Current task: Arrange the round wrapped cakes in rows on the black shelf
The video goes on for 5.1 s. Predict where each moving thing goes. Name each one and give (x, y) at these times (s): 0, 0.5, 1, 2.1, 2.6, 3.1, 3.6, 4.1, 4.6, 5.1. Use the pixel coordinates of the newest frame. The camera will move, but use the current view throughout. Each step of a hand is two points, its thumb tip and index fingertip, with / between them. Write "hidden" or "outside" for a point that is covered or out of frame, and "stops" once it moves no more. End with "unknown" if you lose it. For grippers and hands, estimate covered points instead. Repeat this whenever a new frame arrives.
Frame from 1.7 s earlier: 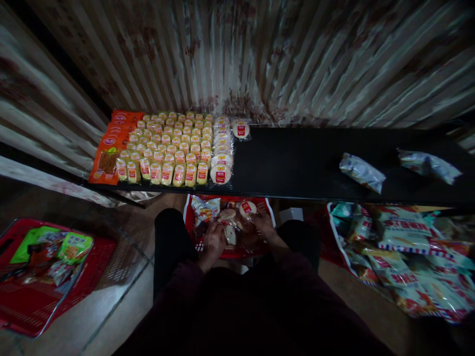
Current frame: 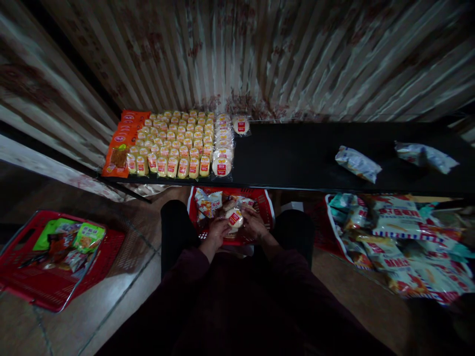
round wrapped cake with red label: (234, 220) (230, 214) (230, 210) (231, 211) (230, 210) (223, 211) (225, 212) (229, 209) (233, 211) (241, 199)
left hand: (230, 220)/(225, 218) (227, 215)/(224, 216) (227, 212)/(224, 212) (225, 216)/(221, 210) (227, 210)/(229, 207) (218, 210)/(223, 209) (220, 211)/(226, 209) (223, 209)/(229, 208) (230, 216)/(225, 209) (234, 205)/(231, 198)
right hand: (241, 211)/(242, 209) (241, 211)/(240, 207) (240, 215)/(239, 207) (240, 215)/(239, 208) (232, 220)/(231, 208) (237, 217)/(233, 208) (237, 217)/(233, 208) (237, 216)/(232, 211) (240, 215)/(238, 210) (252, 204)/(250, 198)

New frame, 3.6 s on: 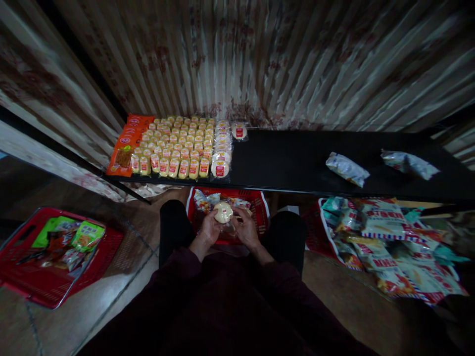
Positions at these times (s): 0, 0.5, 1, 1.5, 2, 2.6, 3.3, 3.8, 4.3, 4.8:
round wrapped cake with red label: (223, 212) (227, 208) (230, 211) (238, 198) (247, 179) (253, 156) (250, 141) (247, 132) (245, 132) (243, 132)
left hand: (218, 210)/(223, 209) (221, 208)/(227, 208) (227, 216)/(223, 208) (231, 205)/(228, 198) (238, 188)/(241, 180) (253, 169)/(253, 158) (254, 153)/(251, 141) (252, 140)/(246, 137) (249, 141)/(247, 134) (249, 143)/(244, 139)
right hand: (233, 216)/(230, 208) (233, 215)/(229, 210) (237, 214)/(235, 210) (248, 204)/(247, 199) (257, 185)/(257, 180) (260, 164)/(260, 161) (256, 148)/(256, 145) unknown

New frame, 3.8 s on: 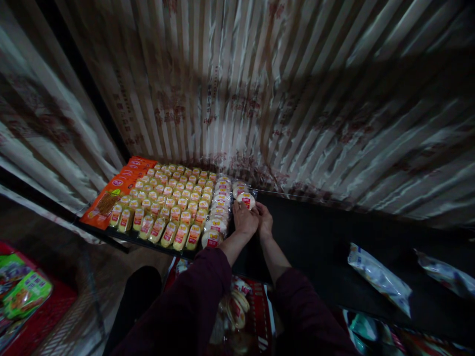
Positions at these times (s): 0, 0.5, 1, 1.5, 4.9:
left hand: (252, 211)/(245, 203) (248, 209)/(247, 200) (248, 212)/(243, 204) (247, 212)/(246, 206) (210, 332)/(211, 323)

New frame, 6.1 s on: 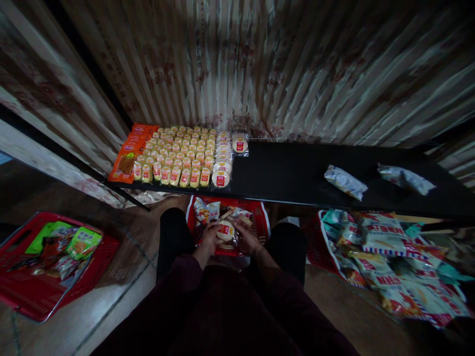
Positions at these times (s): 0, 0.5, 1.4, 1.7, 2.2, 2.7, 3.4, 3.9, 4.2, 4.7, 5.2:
round wrapped cake with red label: (225, 231) (229, 228) (230, 224) (232, 222) (236, 220) (233, 222) (227, 224) (229, 223) (232, 221) (236, 225) (238, 221)
left hand: (222, 225)/(218, 224) (224, 226)/(222, 224) (224, 225)/(221, 224) (226, 223)/(223, 223) (229, 222)/(225, 217) (233, 219)/(233, 217) (226, 224)/(227, 219) (230, 225)/(230, 219) (228, 221)/(232, 219) (234, 229)/(233, 219) (233, 227)/(231, 218)
right hand: (234, 224)/(232, 219) (237, 227)/(238, 219) (237, 227)/(236, 220) (240, 225)/(239, 218) (245, 222)/(243, 216) unknown

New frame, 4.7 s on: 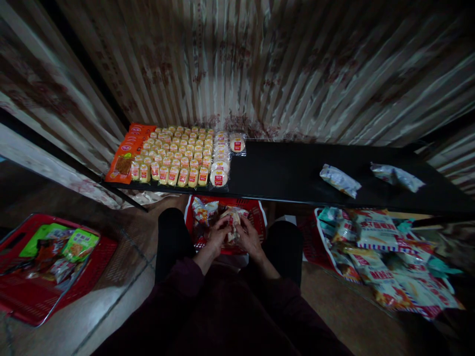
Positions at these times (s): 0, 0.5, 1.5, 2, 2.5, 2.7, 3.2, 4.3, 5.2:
round wrapped cake with red label: (234, 223) (236, 220) (242, 197) (246, 184) (248, 175) (248, 171) (248, 162) (244, 153) (240, 150)
left hand: (233, 228)/(231, 218) (231, 226)/(229, 217) (235, 202)/(233, 194) (235, 191)/(238, 181) (237, 182)/(241, 174) (238, 180)/(242, 172) (242, 174)/(243, 163) (246, 163)/(245, 156) (245, 160)/(242, 155)
right hand: (236, 224)/(237, 215) (244, 218)/(242, 213) (251, 198)/(251, 193) (254, 185)/(255, 180) (254, 178)/(259, 174) (254, 174)/(258, 173) (253, 166)/(256, 166) (249, 157)/(251, 156) (246, 155)/(247, 153)

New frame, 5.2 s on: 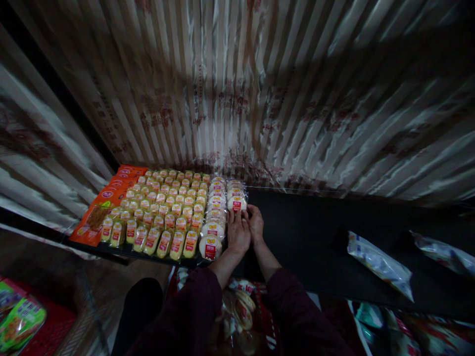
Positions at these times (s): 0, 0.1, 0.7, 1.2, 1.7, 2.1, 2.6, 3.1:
right hand: (244, 211)/(245, 207) (244, 211)/(245, 207) (244, 210)/(245, 204) (244, 211)/(245, 205) (245, 210)/(246, 204) (249, 202)/(245, 198) (252, 193)/(247, 191) unknown

